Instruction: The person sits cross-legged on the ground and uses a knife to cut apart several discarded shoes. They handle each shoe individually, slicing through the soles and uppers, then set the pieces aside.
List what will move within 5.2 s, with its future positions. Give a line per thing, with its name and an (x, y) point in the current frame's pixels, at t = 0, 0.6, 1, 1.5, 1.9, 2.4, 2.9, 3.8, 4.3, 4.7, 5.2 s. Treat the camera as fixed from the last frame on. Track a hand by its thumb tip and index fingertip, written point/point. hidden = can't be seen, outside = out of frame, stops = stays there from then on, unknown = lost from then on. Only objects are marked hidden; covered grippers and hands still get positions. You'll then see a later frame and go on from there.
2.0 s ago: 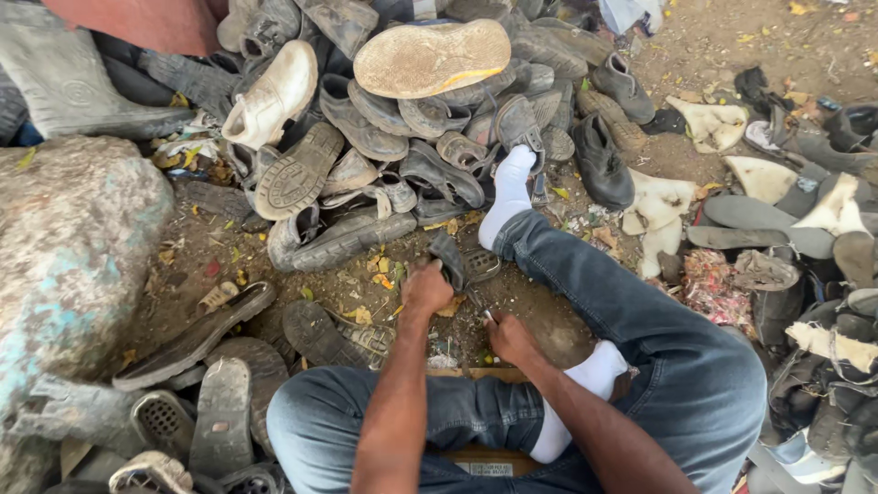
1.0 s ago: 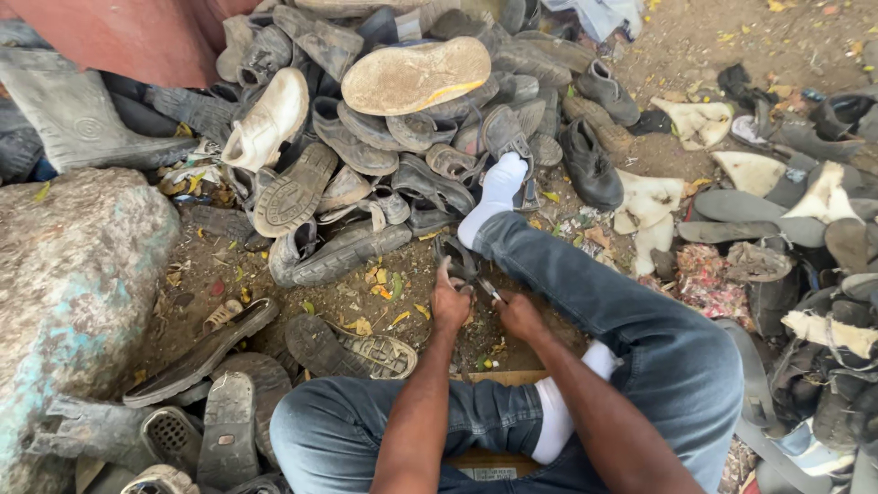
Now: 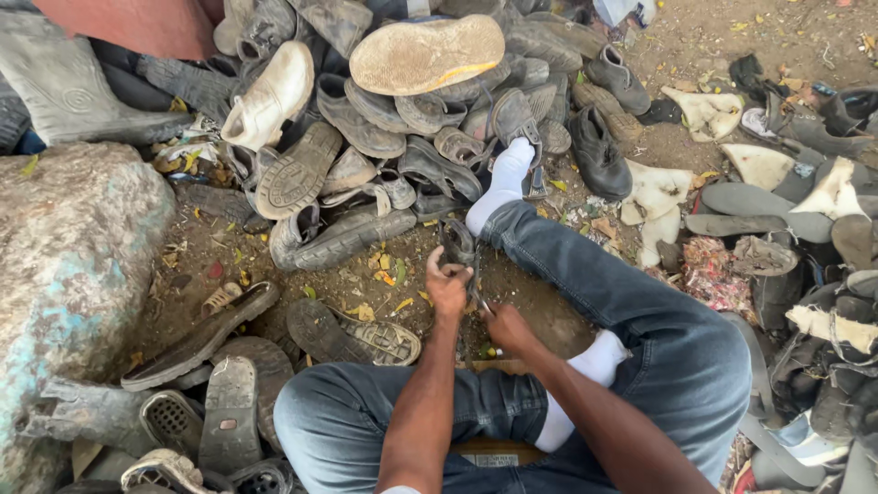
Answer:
knife: (484, 305) (469, 325) (454, 349) (479, 279) (453, 269) (454, 294) (461, 318) (517, 315) (524, 283) (493, 288) (498, 282)
dark worn shoe with brown sole: (460, 252) (459, 262) (455, 264) (446, 268) (442, 263) (453, 268) (455, 276) (465, 259) (380, 314) hidden hidden
dark shoe upper piece: hidden hidden hidden hidden hidden (420, 262) (415, 288) hidden hidden hidden hidden
dusty grey lace-up shoe: (351, 237) (351, 237) (351, 237) (351, 237) (351, 237) (351, 237) (351, 237) (351, 237) (351, 237) (351, 237) (399, 248)
left hand: (470, 265)/(440, 241) (454, 265)/(434, 248) (434, 257)/(424, 244) (431, 279)/(392, 248) (435, 276)/(396, 254) (431, 279)/(402, 263) (410, 292)/(381, 290) (456, 263)/(439, 247) (369, 349)/(371, 336) (360, 244)/(331, 233) (443, 288)/(421, 287)
right hand: (479, 309)/(479, 308) (466, 334)/(466, 336) (449, 357)/(446, 359) (485, 300)/(491, 306) (450, 278)/(454, 274) (452, 303)/(451, 292) (468, 329)/(470, 329) (526, 333)/(524, 314) (535, 312)/(537, 286) (510, 318)/(509, 295) (509, 306)/(511, 283)

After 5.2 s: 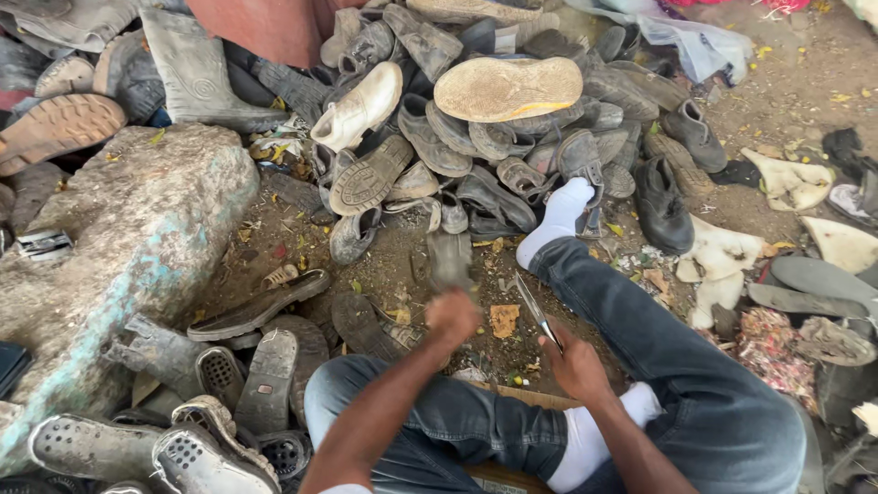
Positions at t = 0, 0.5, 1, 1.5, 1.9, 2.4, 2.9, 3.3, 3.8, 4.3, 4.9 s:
knife: (538, 314) (569, 301) (560, 307) (534, 319) (526, 318) (519, 314) (516, 314) (517, 334) (506, 335) (511, 347) (522, 368)
dusty grey lace-up shoe: (447, 263) (506, 298) (515, 285) (516, 286) (515, 287) (512, 285) (512, 284) (509, 285) (512, 288) (521, 300) (534, 316)
left hand: (482, 310)/(461, 305) (472, 270)/(470, 266) (504, 304)/(500, 305) (506, 317)/(507, 312) (507, 317)/(505, 309) (506, 301)/(502, 303) (501, 296)/(497, 289) (502, 297)/(496, 290) (506, 303)/(502, 296) (520, 314)/(516, 304) (534, 314)/(532, 306)
right hand: (545, 340)/(551, 319) (573, 336)/(582, 315) (567, 345)/(576, 319) (551, 346)/(548, 327) (552, 370)/(548, 328) (538, 362)/(541, 327) (530, 365)/(535, 325) (516, 335)/(516, 326) (500, 341)/(498, 340) (508, 359)/(510, 356) (516, 373)/(518, 366)

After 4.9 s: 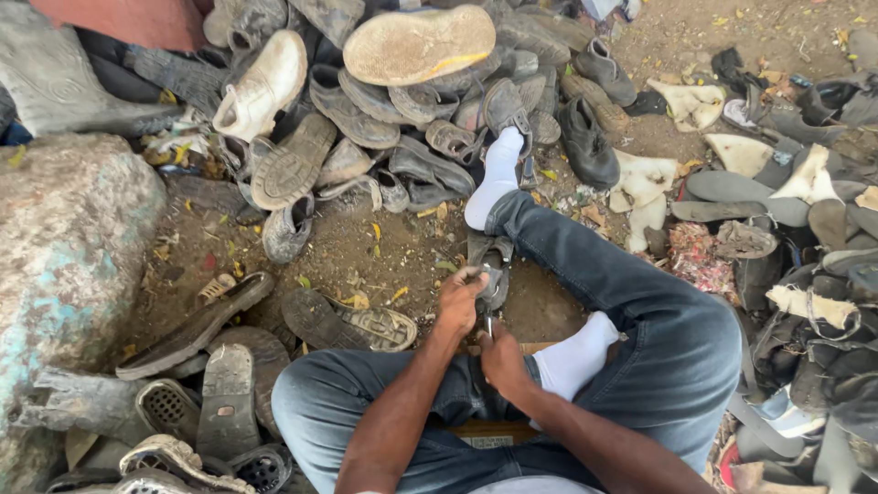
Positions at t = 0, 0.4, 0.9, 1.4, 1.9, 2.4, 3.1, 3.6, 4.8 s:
knife: (487, 324) (481, 330) (465, 338) (495, 345) (522, 314) (521, 299) (487, 277) (469, 280) (483, 270)
dusty grey lace-up shoe: (488, 272) (490, 272) (497, 274) (499, 276) (418, 253) (417, 251) (419, 252) (419, 248) (447, 263)
left hand: (488, 270)/(486, 263) (483, 268)/(484, 264) (485, 255)/(485, 253) (489, 300)/(488, 304) (474, 270)/(485, 249) (485, 244)/(482, 231) (473, 237)/(470, 232) (447, 225)/(445, 217) (478, 239)/(470, 236)
right hand: (482, 330)/(482, 322) (477, 345)/(477, 342) (455, 340)/(449, 342) (506, 367)/(497, 356) (529, 341)/(527, 328) (528, 314)/(528, 318) (486, 281)/(485, 279) (467, 287)/(468, 282) (476, 270)/(475, 267)

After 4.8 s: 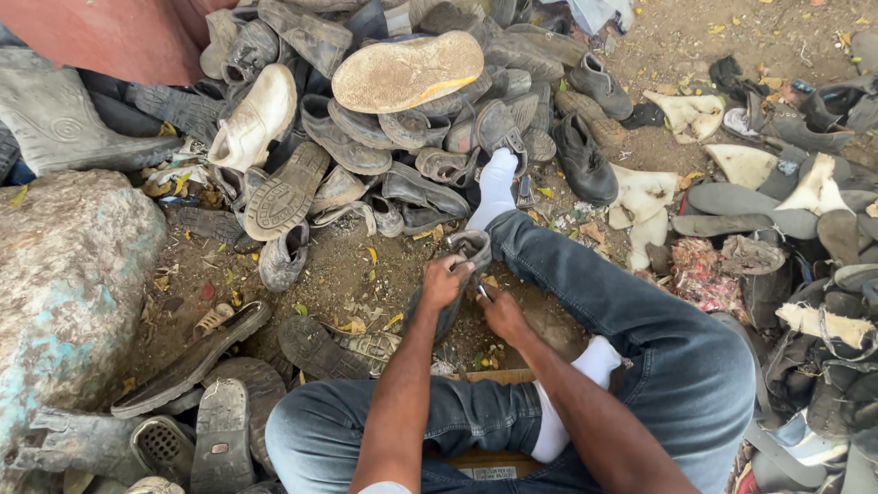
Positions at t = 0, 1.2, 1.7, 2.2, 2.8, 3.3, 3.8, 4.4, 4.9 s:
knife: (483, 292) (463, 349) (478, 320) (467, 347) (474, 365) (489, 363) (476, 277) (476, 287) (810, 170)
dusty grey lace-up shoe: (446, 285) (451, 282) (463, 271) (463, 276) (465, 284) (458, 290) (448, 292) (445, 298) (452, 294)
grey insole: hidden hidden hidden hidden hidden hidden (464, 300) (463, 313) (788, 122)
left hand: (477, 261)/(469, 257) (468, 277)/(449, 257) (474, 282)/(438, 259) (462, 274)/(442, 279) (456, 263)/(451, 283) (434, 266)/(429, 275) (423, 277)/(410, 284) (421, 279)/(410, 283) (448, 267)/(434, 252)
right hand: (475, 293)/(475, 289) (459, 352)/(461, 356) (468, 320)/(474, 321) (460, 351)/(463, 356) (471, 390)/(473, 389) (497, 399)/(498, 391) (469, 295)/(479, 282) (472, 323)/(474, 324) (681, 208)/(699, 198)

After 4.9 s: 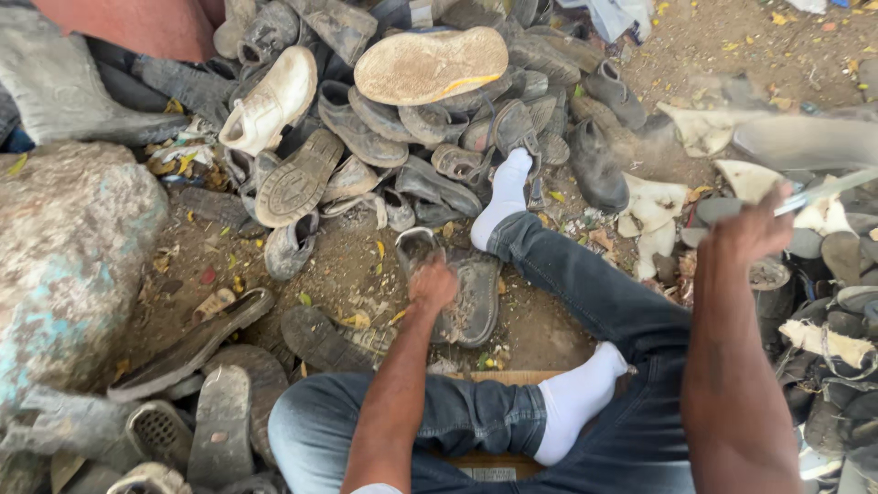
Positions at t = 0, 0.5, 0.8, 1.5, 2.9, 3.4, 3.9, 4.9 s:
knife: (820, 192) (482, 263) (474, 269) hidden hidden (469, 350) (502, 319) (600, 210)
dusty grey lace-up shoe: (457, 292) (457, 295) (454, 296) (454, 302) (473, 303) (473, 303) (473, 303) (534, 225)
grey shoe upper piece: hidden hidden hidden hidden (349, 310) (453, 241) hidden hidden
left hand: (454, 265)/(441, 249) (457, 261)/(445, 258) (456, 262)/(444, 262) (457, 263)/(448, 262) (357, 270)/(349, 272) (442, 212)/(428, 208) (466, 265)/(459, 271) (412, 266)/(412, 268)
right hand: (690, 221)/(708, 212) (483, 270)/(482, 263) (478, 278)/(480, 284) (468, 283)/(471, 281) (474, 382)/(478, 380) (484, 366)/(481, 351) (506, 331)/(507, 323) (566, 268)/(569, 265)

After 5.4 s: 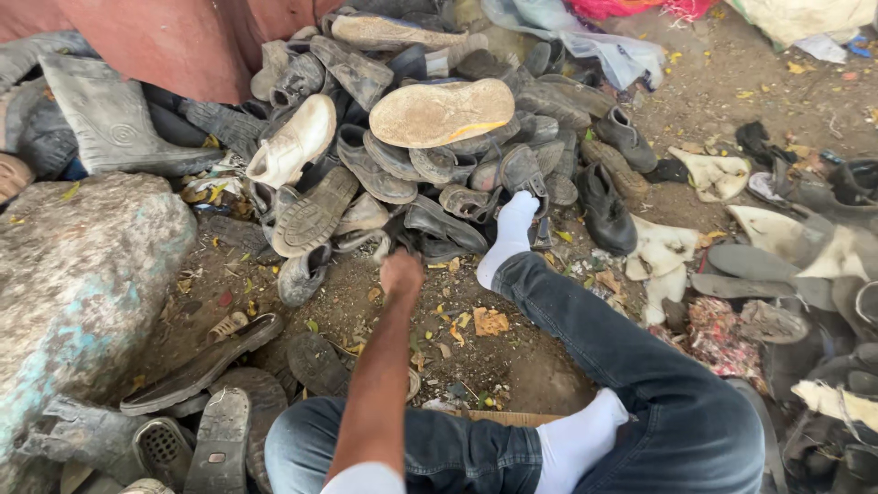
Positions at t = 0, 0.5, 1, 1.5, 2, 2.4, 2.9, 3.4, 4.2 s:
knife: (514, 275) (417, 297) (520, 312) (501, 326) (494, 320) (495, 319) (484, 309) (493, 329) (476, 337)
dusty grey lace-up shoe: (452, 303) (349, 348) hidden hidden hidden hidden hidden hidden hidden
small dark grey shoe: (402, 236) (324, 274) (462, 296) (465, 288) (469, 291) stops
left hand: (424, 253)/(407, 257) (418, 336)/(411, 334) (456, 322)/(448, 314) (458, 310)/(461, 316) (453, 311)/(458, 320) (464, 316)/(471, 308) (455, 316)/(474, 309) (464, 311)/(466, 305) (463, 312)/(463, 306)
right hand: (732, 276)/(735, 273) (420, 360)/(423, 340) (514, 343)/(511, 351) (509, 350)/(515, 336) (502, 345)/(509, 335) (507, 345)/(511, 332) (500, 342)/(504, 323) (501, 349)/(506, 328) (472, 341)/(473, 347)

